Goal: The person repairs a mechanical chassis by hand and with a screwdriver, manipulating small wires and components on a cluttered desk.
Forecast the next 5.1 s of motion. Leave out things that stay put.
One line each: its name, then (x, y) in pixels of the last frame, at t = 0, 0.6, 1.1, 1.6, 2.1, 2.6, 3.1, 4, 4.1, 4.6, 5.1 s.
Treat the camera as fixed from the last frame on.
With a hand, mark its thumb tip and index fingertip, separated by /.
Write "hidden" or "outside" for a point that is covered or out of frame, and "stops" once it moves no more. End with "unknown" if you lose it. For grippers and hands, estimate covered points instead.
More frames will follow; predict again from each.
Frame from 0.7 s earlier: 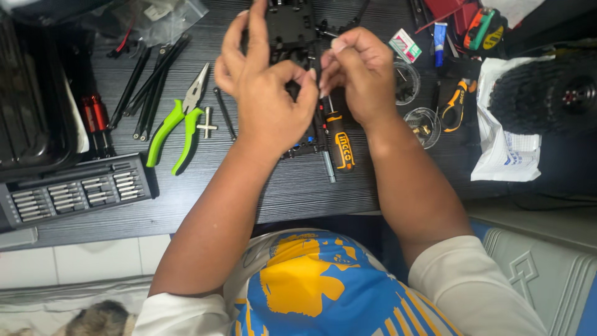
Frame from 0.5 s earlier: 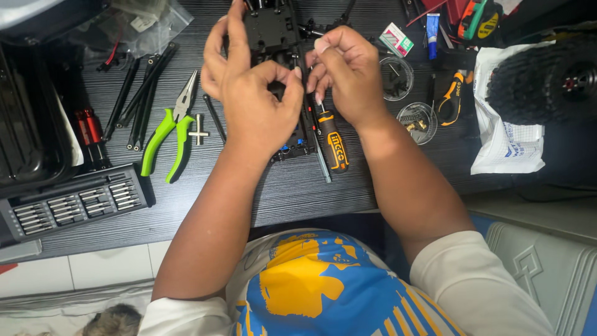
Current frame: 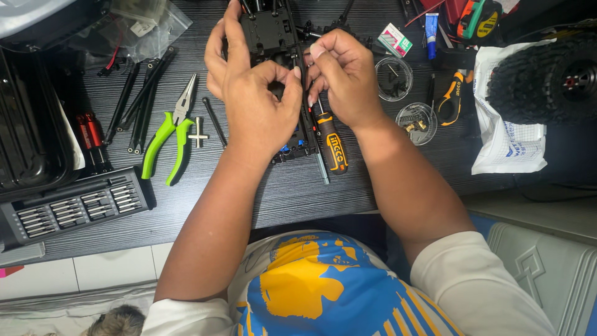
left hand: (297, 77)/(287, 88) (295, 76)/(285, 89) (296, 72)/(281, 77) (295, 73)/(280, 75) (294, 70)/(283, 76) (294, 70)/(283, 79) (296, 70)/(287, 81) (302, 71)/(296, 75) (301, 70)/(295, 76) (302, 73)/(294, 81) (305, 77)/(296, 82)
right hand: (316, 48)/(312, 57) (317, 49)/(311, 58) (315, 55)/(310, 66) (310, 60)/(308, 70) (311, 62)/(307, 72) (336, 49)/(336, 56) (323, 62)/(329, 62) (310, 129)/(320, 94) (308, 124)/(320, 96) (308, 123)/(316, 95) (307, 123)/(317, 109)

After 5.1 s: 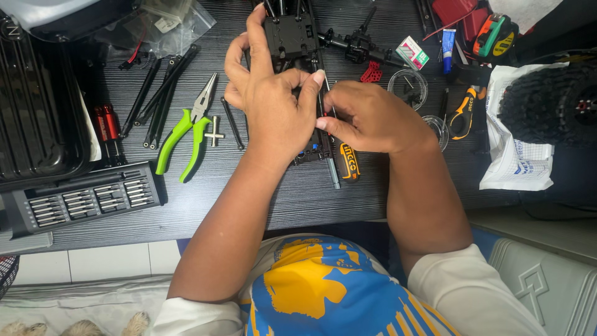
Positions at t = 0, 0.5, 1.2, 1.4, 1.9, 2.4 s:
right hand: (321, 127)/(332, 114) (322, 121)/(342, 120) (326, 99)/(343, 106) (329, 103)/(348, 112) stops

